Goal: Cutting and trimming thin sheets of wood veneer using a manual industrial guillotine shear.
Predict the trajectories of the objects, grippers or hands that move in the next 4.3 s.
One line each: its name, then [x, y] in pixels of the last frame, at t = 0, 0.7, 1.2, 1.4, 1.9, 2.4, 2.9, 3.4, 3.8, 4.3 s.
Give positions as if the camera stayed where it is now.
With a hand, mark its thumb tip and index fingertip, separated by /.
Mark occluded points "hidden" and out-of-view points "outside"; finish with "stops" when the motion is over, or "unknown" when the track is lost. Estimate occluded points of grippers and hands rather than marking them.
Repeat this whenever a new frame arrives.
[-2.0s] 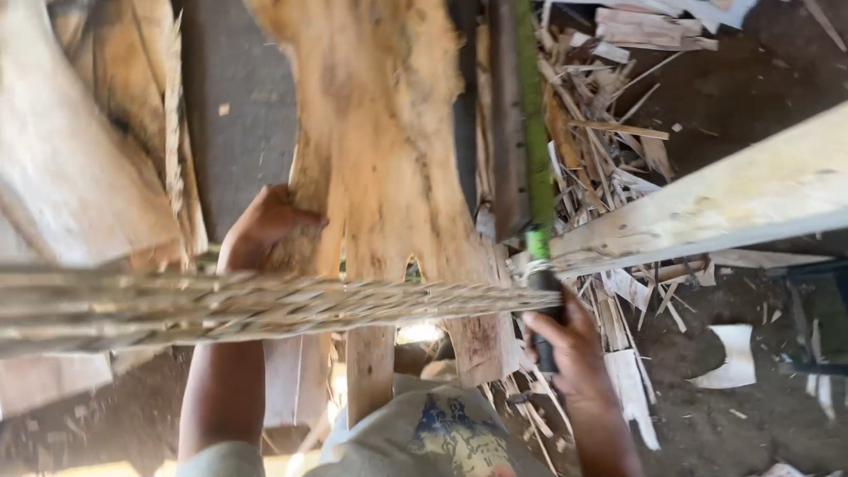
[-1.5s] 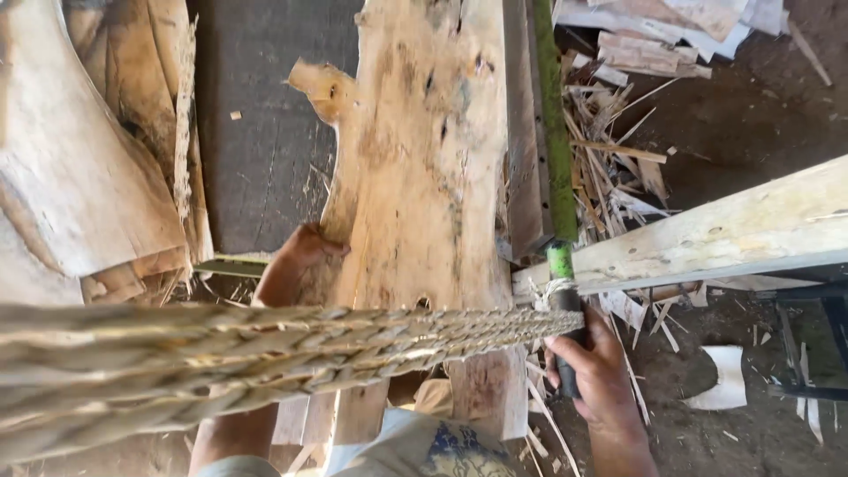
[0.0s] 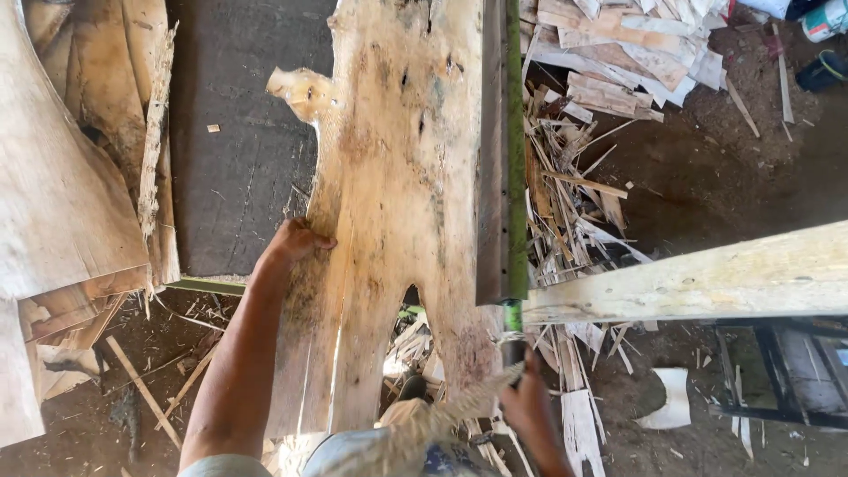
large forked veneer sheet: [395, 186] [403, 163] [414, 173] [407, 165] [410, 172] [404, 160] [411, 159] [412, 159] [416, 158] [408, 166]
green guillotine blade lever with black handle: [507, 172] [507, 172] [507, 177] [517, 167] [584, 168] [603, 167] stops
left hand: [335, 241]/[320, 233] [349, 197]/[338, 187] [354, 200]/[338, 190] [349, 204]/[337, 196] [352, 219]/[321, 180] [392, 305]/[357, 260] [379, 311]/[367, 264] [374, 308]/[365, 265] [376, 309]/[373, 267] [380, 311]/[376, 271]
right hand: [503, 381]/[523, 341] [499, 392]/[520, 354] [477, 394]/[495, 375] [486, 394]/[505, 374] [509, 387]/[521, 380] [475, 329]/[480, 318] [459, 330]/[460, 333] [467, 324]/[462, 323] [445, 290]/[455, 284] [445, 271]/[469, 256]

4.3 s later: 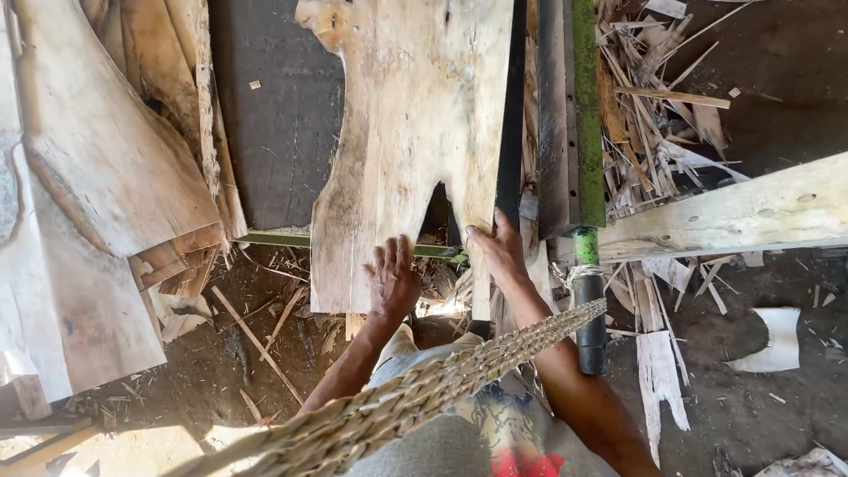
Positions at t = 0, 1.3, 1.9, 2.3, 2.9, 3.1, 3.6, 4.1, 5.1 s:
large forked veneer sheet: [416, 119] [439, 110] [455, 101] [434, 122] [442, 145] [443, 144] [420, 153] [430, 162] [440, 141]
green guillotine blade lever with black handle: [579, 119] [579, 119] [579, 119] [579, 119] [613, 118] [600, 114] [546, 115] [555, 120] [562, 97]
left hand: [410, 275]/[400, 236] [438, 276]/[441, 262] [364, 231]/[364, 231] [370, 242]/[367, 225] [375, 263]/[373, 239] [376, 271]/[378, 247] [362, 280]/[365, 261] [370, 287]/[370, 263] [376, 261]/[372, 233]
right hand: [469, 228]/[496, 208] [494, 278]/[503, 257] [539, 284]/[539, 275] [630, 301]/[594, 282] [607, 348]/[618, 298] [603, 343]/[615, 294] [602, 341]/[609, 288] [612, 345]/[620, 290] [608, 325]/[613, 269]

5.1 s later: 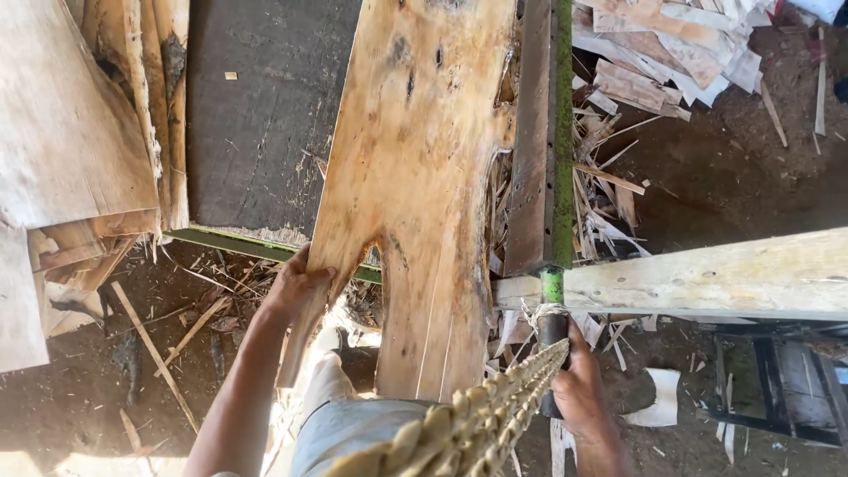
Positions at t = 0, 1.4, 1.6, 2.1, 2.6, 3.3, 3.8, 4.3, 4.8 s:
large forked veneer sheet: [416, 172] [418, 122] [414, 117] [410, 119] [419, 116] [424, 133] [413, 134] [392, 117] [372, 103]
green guillotine blade lever with black handle: [553, 148] [521, 146] [533, 139] [512, 153] [545, 157] [507, 117] stops
left hand: [331, 273]/[331, 245] [348, 197]/[341, 173] [343, 197]/[340, 176] [342, 188]/[339, 171] [343, 193]/[339, 174] [470, 239]/[449, 202] [461, 237]/[444, 202] [452, 235]/[428, 202] [299, 223]/[272, 207]
right hand: [545, 361]/[552, 313] [485, 350]/[514, 314] [499, 354]/[522, 315] [473, 351]/[491, 320] [493, 352]/[518, 320] [473, 257]/[477, 251] [483, 286]/[472, 270] [473, 296]/[459, 273] [436, 292]/[445, 273]

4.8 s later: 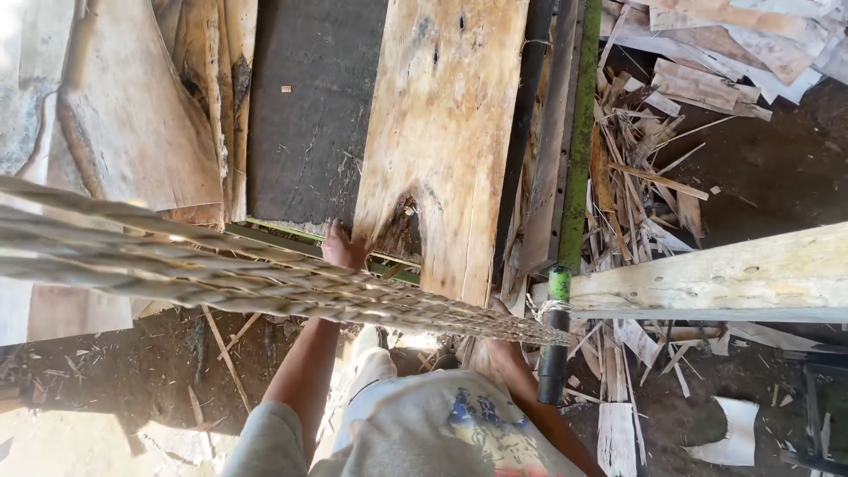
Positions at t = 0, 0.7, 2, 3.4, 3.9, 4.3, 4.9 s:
large forked veneer sheet: [437, 130] [436, 146] [350, 161] [385, 161] [372, 132] [350, 131] [16, 179]
left hand: [356, 235]/[334, 219] [362, 203]/[360, 204] [343, 270]/[352, 249] [327, 246]/[322, 242] [332, 238]/[328, 233] [298, 250]/[293, 244] [96, 330]/[88, 318]
right hand: [480, 315]/[489, 297] [438, 357]/[443, 355] [414, 274]/[416, 266] [438, 293]/[446, 282] [434, 287]/[452, 269] [409, 303]/[411, 281] [284, 281]/[273, 263]

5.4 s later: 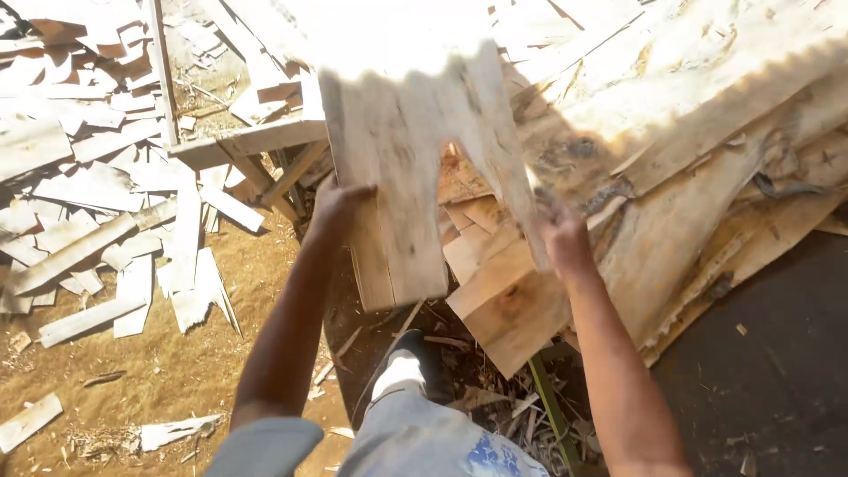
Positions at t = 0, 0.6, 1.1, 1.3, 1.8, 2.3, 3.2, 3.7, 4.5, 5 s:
large forked veneer sheet: [413, 106] outside hidden hidden hidden hidden hidden hidden hidden hidden
left hand: [371, 183]/[361, 172] [498, 306]/[510, 290] outside outside outside outside outside outside outside outside
right hand: [530, 217]/[535, 194] [470, 342]/[469, 326] [504, 464]/[513, 453] outside outside outside outside outside outside outside

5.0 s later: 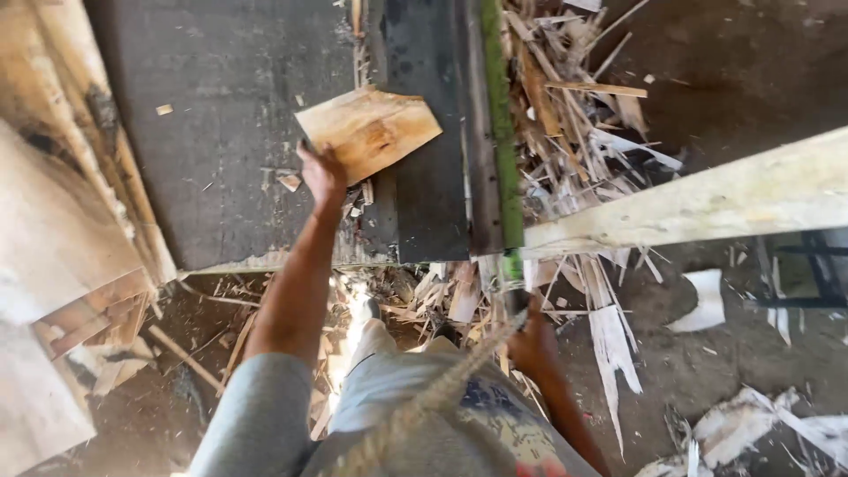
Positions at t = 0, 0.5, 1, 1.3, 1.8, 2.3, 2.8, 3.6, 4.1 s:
green guillotine blade lever with black handle: [493, 126] [503, 122] [507, 128] [481, 138] [478, 140] [480, 137] [474, 137] [457, 124] [384, 4]
small veneer piece with brown knot: [367, 133] [375, 124] [436, 150] [427, 153] [428, 143] [425, 145] [427, 143] [376, 175] outside
left hand: [334, 144]/[306, 139] [364, 168]/[360, 158] [403, 169]/[401, 167] [419, 176]/[404, 168] [425, 173]/[409, 161] [421, 171]/[402, 159] [421, 169]/[408, 164] [384, 207]/[371, 198] [80, 287]/[48, 300]
right hand: [502, 324]/[516, 295] [514, 327]/[532, 300] [526, 338]/[532, 297] [510, 340]/[519, 296] [497, 322]/[514, 290] [501, 325]/[512, 290] [502, 320]/[517, 282] [481, 308]/[491, 288] [498, 253]/[506, 238]

